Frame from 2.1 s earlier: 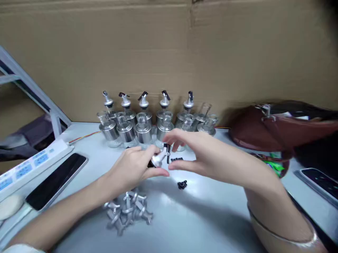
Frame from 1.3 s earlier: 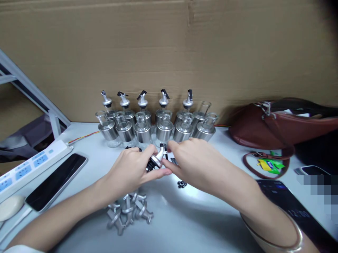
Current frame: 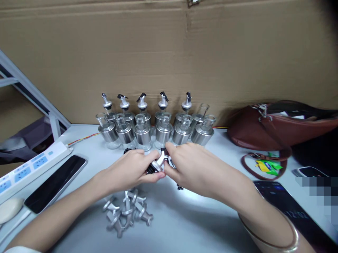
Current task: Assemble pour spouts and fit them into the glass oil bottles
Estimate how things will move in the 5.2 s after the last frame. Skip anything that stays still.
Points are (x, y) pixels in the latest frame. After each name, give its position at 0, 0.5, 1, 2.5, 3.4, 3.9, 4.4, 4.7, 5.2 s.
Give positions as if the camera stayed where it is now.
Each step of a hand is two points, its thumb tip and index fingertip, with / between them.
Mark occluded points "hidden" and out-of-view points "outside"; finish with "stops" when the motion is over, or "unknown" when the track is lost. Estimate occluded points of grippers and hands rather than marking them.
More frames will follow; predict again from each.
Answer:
silver pour spout: (159, 162) (157, 166) (145, 179) (153, 177) (156, 173) (153, 163) (138, 147) (141, 152) (141, 152)
black spout lever: (165, 153) (162, 157) (160, 165) (181, 164) hidden hidden hidden hidden hidden
small black spout cap: hidden hidden hidden (157, 172) hidden hidden hidden hidden (188, 183)
black ribbed stopper: (151, 169) (149, 171) (131, 181) (145, 181) (146, 176) hidden hidden hidden hidden
left hand: (162, 171)/(151, 168) (157, 176)/(148, 172) (150, 193)/(140, 185) (151, 190)/(146, 183) (154, 182)/(153, 178) (157, 167)/(159, 174) (144, 151)/(144, 154) (143, 158)/(143, 158) (143, 157)/(145, 155)
right hand: (169, 161)/(174, 170) (176, 170)/(167, 164) (167, 172)/(168, 176) (177, 164)/(183, 165) (160, 163)/(171, 174) (156, 151)/(171, 164) (179, 135)/(173, 138) (190, 167)/(190, 172) (194, 187)/(186, 185)

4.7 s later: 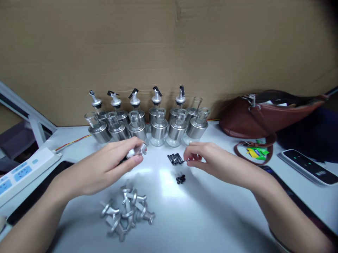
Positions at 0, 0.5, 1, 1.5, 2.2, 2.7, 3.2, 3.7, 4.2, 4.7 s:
silver pour spout: (137, 151) (138, 151) (140, 154) (143, 158) (152, 171) (159, 191) (162, 196) (162, 195) (208, 226) (163, 154)
black ribbed stopper: hidden hidden (129, 160) (132, 164) hidden hidden hidden hidden (119, 168) (109, 158)
left hand: (141, 157)/(141, 157) (141, 156)/(142, 154) (141, 160)/(145, 151) (146, 163)/(149, 156) (155, 175)/(155, 174) (151, 192)/(157, 180) (148, 196)/(164, 175) (150, 193)/(153, 195) (125, 163)/(123, 167) (117, 156)/(113, 147)
right hand: (188, 161)/(188, 166) (193, 180)/(185, 179) (186, 185)/(180, 179) (178, 186)/(174, 183) (182, 191)/(178, 193) (163, 202)/(160, 193) (162, 207)/(169, 199) (159, 211)/(175, 202) (215, 226)/(217, 246) (167, 159)/(164, 155)

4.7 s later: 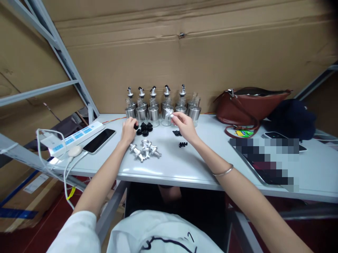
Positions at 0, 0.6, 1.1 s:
silver pour spout: (168, 114) (164, 122) (159, 140)
right hand: (171, 114)/(170, 117) (165, 125)/(165, 124) (159, 141)/(160, 141)

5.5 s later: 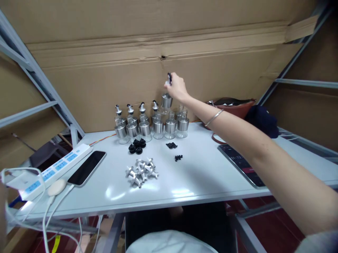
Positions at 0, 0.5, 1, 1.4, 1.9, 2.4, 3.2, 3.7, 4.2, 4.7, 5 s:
glass oil bottle with steel sleeve: (167, 100) (172, 122) (167, 145) (169, 142) (172, 151) (170, 152) (167, 113) stops
silver pour spout: (168, 83) (182, 97) (170, 132) (171, 133) (177, 126) (177, 118) (178, 109) (172, 114) (173, 118) (162, 135) (151, 140)
black spout lever: (170, 77) (186, 89) (171, 128) (172, 129) (180, 121) (178, 114) (176, 106) (171, 112) (172, 115) (160, 132) (149, 137)
right hand: (165, 87)/(166, 79) (180, 97)/(178, 89) (171, 137)/(164, 129) (172, 136)/(165, 134) (180, 130)/(172, 129) unknown

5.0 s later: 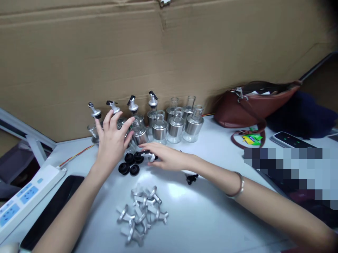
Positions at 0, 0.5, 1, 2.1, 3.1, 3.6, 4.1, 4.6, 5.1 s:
silver pour spout: (150, 156) (154, 151) (174, 159) (179, 185) (173, 190) (163, 171) (170, 170) (172, 175) (167, 167)
black spout lever: (146, 152) (150, 145) (172, 153) (184, 176) (187, 147) (186, 155) hidden hidden hidden
small black spout cap: hidden hidden hidden hidden (180, 181) (170, 163) (176, 162) (183, 166) (189, 169)
left hand: (132, 131)/(135, 120) (131, 133)/(134, 117) (171, 181)/(180, 167) (185, 189)/(179, 186) (164, 189)/(169, 193) (153, 173)/(158, 170) (165, 179)/(167, 171) (164, 178)/(173, 171) (163, 176)/(165, 169)
right hand: (148, 165)/(139, 153) (148, 161)/(147, 154) (169, 170)/(167, 175) (183, 195)/(176, 170) (194, 144)/(195, 154) (186, 149)/(188, 158) (183, 155)/(176, 157) (181, 162)/(186, 173) (184, 152)/(190, 162)

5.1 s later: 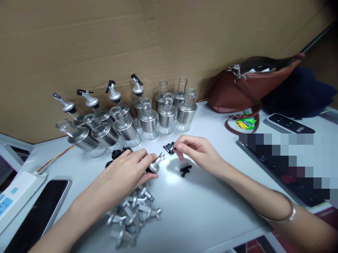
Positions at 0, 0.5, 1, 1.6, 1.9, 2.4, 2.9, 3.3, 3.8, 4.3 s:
silver pour spout: (157, 163) (153, 163) (153, 163) (155, 165) (160, 171) (167, 166) (169, 176) (169, 192) (171, 195) (172, 174)
small black spout cap: (181, 162) (188, 165) (192, 166) hidden hidden hidden hidden hidden hidden hidden
left hand: (153, 173)/(155, 165) (151, 173)/(150, 166) (151, 173)/(149, 166) (151, 175)/(151, 168) (150, 176)/(159, 168) (164, 172)/(160, 165) (165, 179)/(158, 175) (161, 196)/(148, 194) (163, 205)/(146, 199) (167, 182)/(155, 170)
right hand: (174, 146)/(181, 156) (186, 164)/(190, 166) (197, 169)/(195, 169) (192, 174)/(182, 167) (171, 178)/(178, 166) (167, 167)/(168, 171) (169, 169)/(184, 184) (169, 187)/(180, 202) (178, 199)/(174, 197) (169, 168)/(178, 186)

